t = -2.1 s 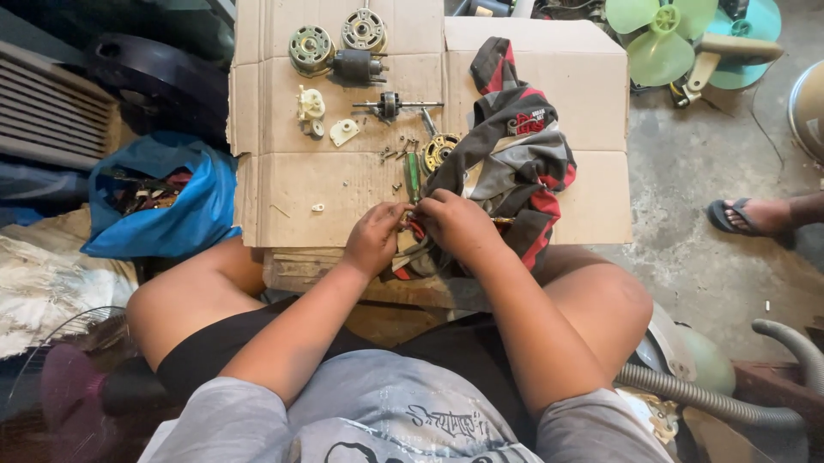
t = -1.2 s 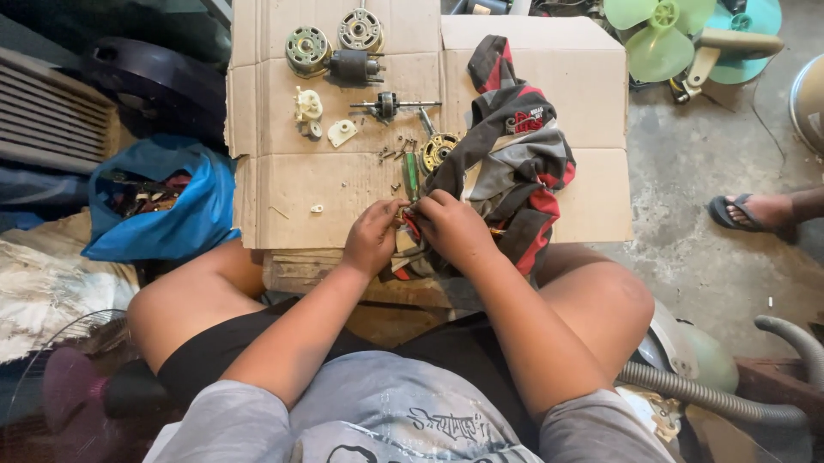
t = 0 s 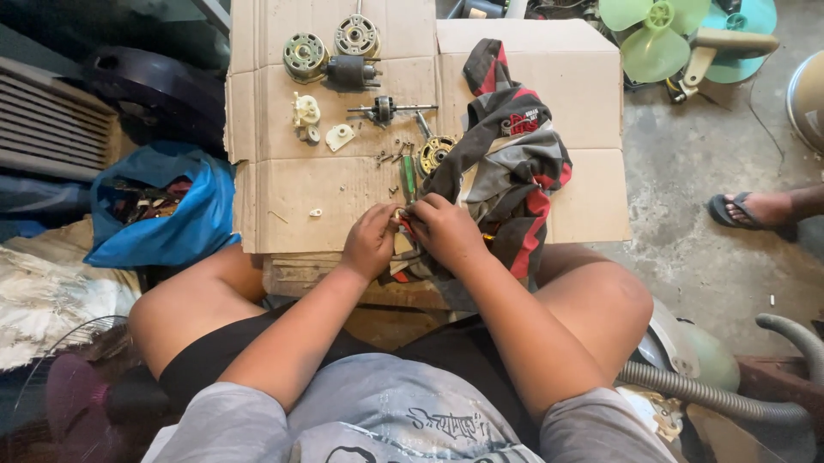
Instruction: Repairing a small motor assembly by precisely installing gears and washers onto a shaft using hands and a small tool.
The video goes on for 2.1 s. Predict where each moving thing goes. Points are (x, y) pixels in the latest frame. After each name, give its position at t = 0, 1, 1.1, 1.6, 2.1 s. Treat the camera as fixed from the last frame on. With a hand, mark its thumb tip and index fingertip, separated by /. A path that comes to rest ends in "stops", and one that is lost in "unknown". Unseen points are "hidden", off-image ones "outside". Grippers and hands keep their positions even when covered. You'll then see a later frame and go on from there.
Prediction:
right hand: (414, 225)/(417, 218) (414, 227)/(406, 213) (414, 224)/(406, 213) (416, 226)/(414, 220) (411, 212)/(411, 201)

